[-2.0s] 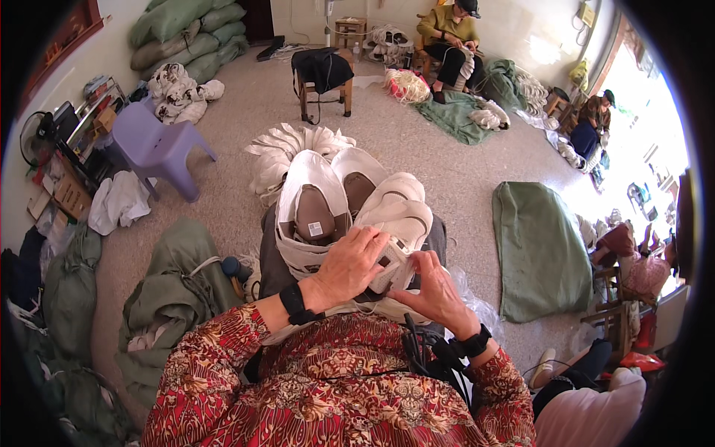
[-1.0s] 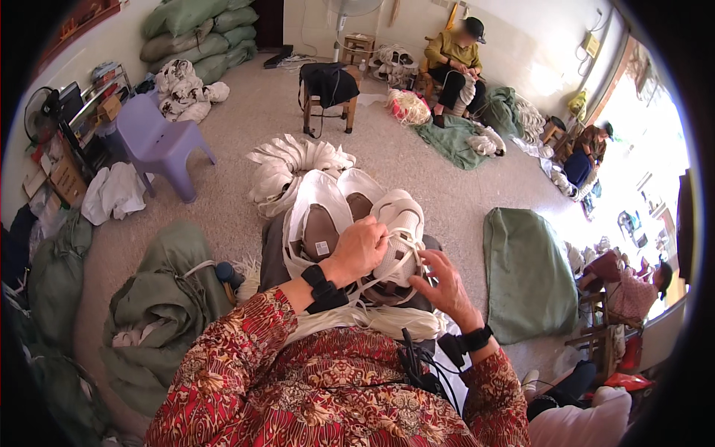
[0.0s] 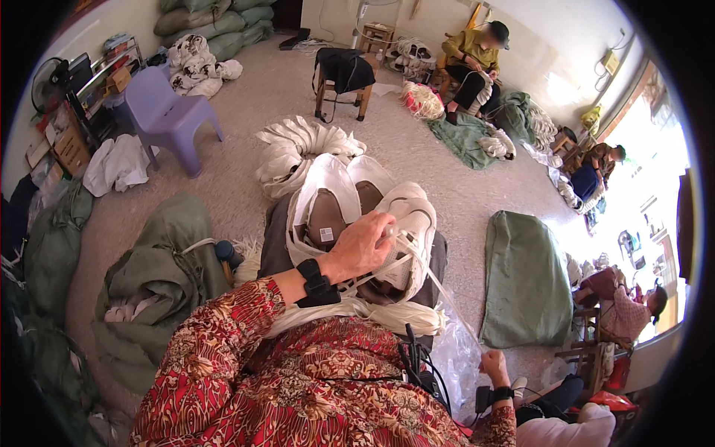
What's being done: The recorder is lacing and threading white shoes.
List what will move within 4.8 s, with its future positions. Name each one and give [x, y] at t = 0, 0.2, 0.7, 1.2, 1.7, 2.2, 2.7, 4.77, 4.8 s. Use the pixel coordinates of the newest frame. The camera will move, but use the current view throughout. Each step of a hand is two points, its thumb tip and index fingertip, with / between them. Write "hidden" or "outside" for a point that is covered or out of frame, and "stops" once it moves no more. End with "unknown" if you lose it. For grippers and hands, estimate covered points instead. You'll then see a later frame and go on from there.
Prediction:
flat white shoelace: [411, 253] [412, 255] [409, 251] [408, 252] [409, 259] [404, 253] [405, 253] [396, 257] [401, 258]
left hand: [389, 240]/[392, 221] [396, 241]/[401, 225] [394, 262]/[398, 254] [397, 241]/[398, 238] [395, 250]/[395, 241] [398, 252]/[398, 240] [397, 254]/[400, 239] [390, 255]/[398, 241] [388, 254]/[395, 242]
right hand: [482, 354]/[481, 363] [471, 333]/[471, 336] [420, 266]/[424, 263] [423, 271]/[426, 271] [442, 309]/[443, 311] [417, 252]/[415, 247] [417, 256]/[415, 256] [409, 253]/[403, 250] [408, 251]/[401, 249]

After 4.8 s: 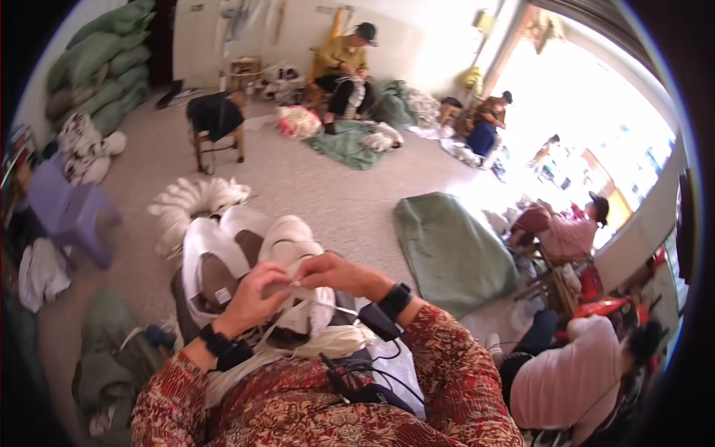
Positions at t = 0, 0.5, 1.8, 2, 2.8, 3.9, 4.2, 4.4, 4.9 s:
flat white shoelace: [299, 292] [303, 281] [312, 297] [311, 297] [306, 294] [307, 307] [308, 319] [307, 325] [311, 317]
left hand: [285, 293]/[288, 279] [298, 276]/[294, 289] [295, 289]/[295, 285] [296, 290]/[294, 285] [293, 297]/[293, 282] [300, 311]/[300, 299] [301, 311]/[298, 301] [298, 309]/[296, 299] [320, 301]/[319, 298]
right hand: [303, 283]/[297, 283] [314, 280]/[309, 276] [343, 330]/[347, 331] [339, 334]/[342, 335] [336, 328]/[333, 323] [328, 356]/[327, 351] [328, 355]/[329, 352] [328, 355]/[328, 351] [332, 340]/[330, 340]

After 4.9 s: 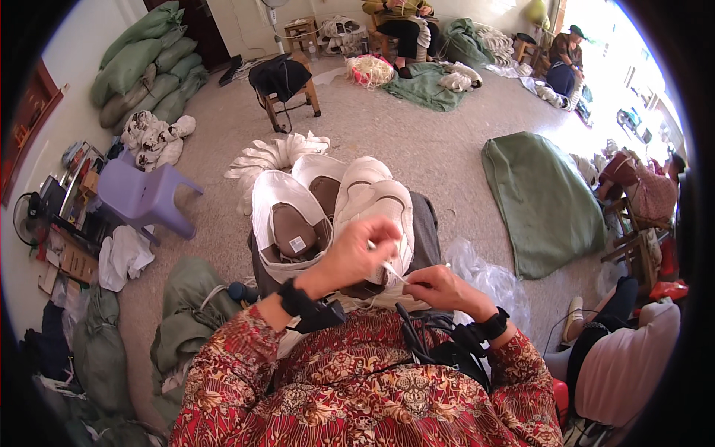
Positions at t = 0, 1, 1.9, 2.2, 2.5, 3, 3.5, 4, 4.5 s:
flat white shoelace: [388, 264] [373, 234] [374, 236] [370, 234] [378, 235] [366, 235] stops
left hand: [396, 245]/[395, 242] [181, 208]/[179, 210] [362, 233]/[361, 234] [361, 234]/[360, 230] [360, 237]/[358, 233] [391, 280]/[390, 260] [388, 262]/[396, 250] [385, 258]/[397, 250] [389, 259]/[391, 260]
right hand: [410, 290]/[408, 289] [595, 233]/[591, 234] [400, 261]/[398, 257] [393, 255]/[390, 249] [414, 254]/[413, 253] [409, 254]/[410, 251] [408, 252]/[412, 253] [406, 253]/[413, 258] [398, 263]/[411, 265]

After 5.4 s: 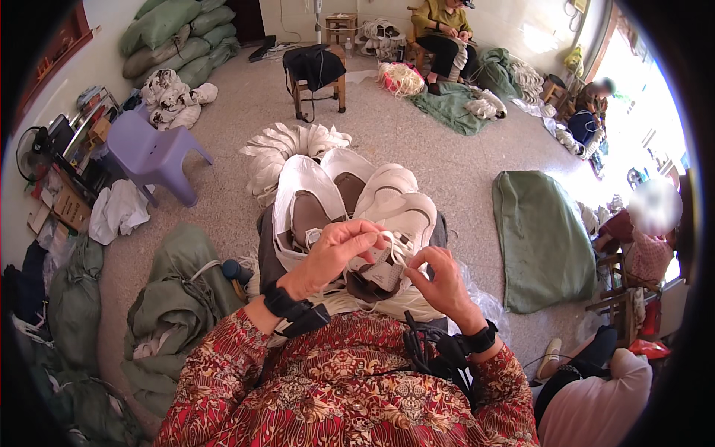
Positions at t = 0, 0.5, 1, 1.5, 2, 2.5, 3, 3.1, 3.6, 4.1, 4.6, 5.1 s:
white sneaker: [400, 239] [399, 237] [396, 239] [399, 241] [398, 225] [396, 222] [397, 237] [397, 237] [399, 239] [400, 239] stops
flat white shoelace: [393, 247] [394, 249] [367, 263] [367, 246] [370, 231] [377, 233] [401, 243] [406, 243] [397, 248] [396, 249] [399, 248] [403, 261]
left hand: [375, 236]/[382, 244] [369, 214]/[377, 225] [187, 251]/[189, 262] [322, 282]/[309, 269] [371, 256]/[376, 230] [371, 250]/[375, 232] [371, 255]/[369, 242] [372, 255]/[371, 242] [385, 236]/[380, 240] [394, 238]/[390, 232] [392, 241]/[387, 250] [392, 251]/[395, 253]
right hand: [411, 270]/[416, 265] [400, 271]/[412, 273] [406, 271]/[415, 266] [414, 259]/[416, 254] [394, 251]/[388, 243] [385, 248]/[389, 243] [466, 286]/[470, 287] [488, 310]/[493, 313] [423, 268]/[426, 264] [411, 268]/[418, 263] [411, 270]/[417, 267] [452, 310]/[454, 308]

